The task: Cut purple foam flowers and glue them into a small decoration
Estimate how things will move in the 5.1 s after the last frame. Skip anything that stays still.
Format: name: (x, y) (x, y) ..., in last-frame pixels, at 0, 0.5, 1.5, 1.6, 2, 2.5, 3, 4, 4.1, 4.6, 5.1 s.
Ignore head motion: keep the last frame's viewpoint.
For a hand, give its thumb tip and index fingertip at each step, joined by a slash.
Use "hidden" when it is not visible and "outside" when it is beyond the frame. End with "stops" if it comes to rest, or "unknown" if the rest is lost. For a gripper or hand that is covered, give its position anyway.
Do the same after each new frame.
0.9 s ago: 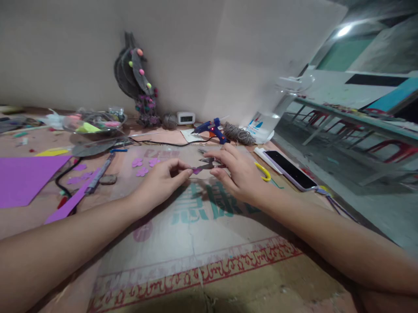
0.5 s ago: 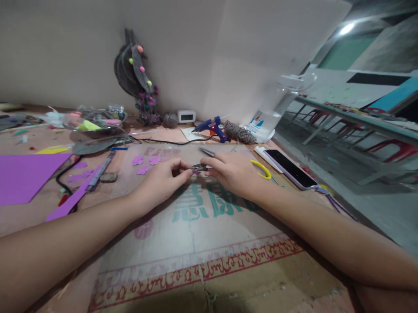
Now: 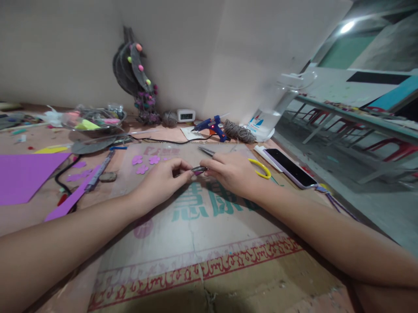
pink thread snips: (208, 170) (198, 202) (200, 214) stops
small purple foam flower: (197, 172) (197, 167) (199, 163) (200, 164) (199, 167) (198, 169) (199, 168) (198, 172) stops
left hand: (192, 173)/(192, 177) (193, 168)/(191, 170) (196, 170)/(191, 181) (197, 174)/(192, 181) (192, 161)/(192, 164) (193, 168)/(192, 170) (193, 166)/(198, 160) (191, 162)/(189, 166) (190, 163)/(189, 167) (191, 162)/(191, 162) (187, 167)/(186, 163)
right hand: (204, 171)/(202, 166) (195, 213)/(197, 192) (206, 161)/(205, 165) (205, 161)/(205, 165) (203, 163)/(203, 168) (204, 165)/(202, 171) (203, 164)/(203, 170) (202, 168)/(201, 174) stops

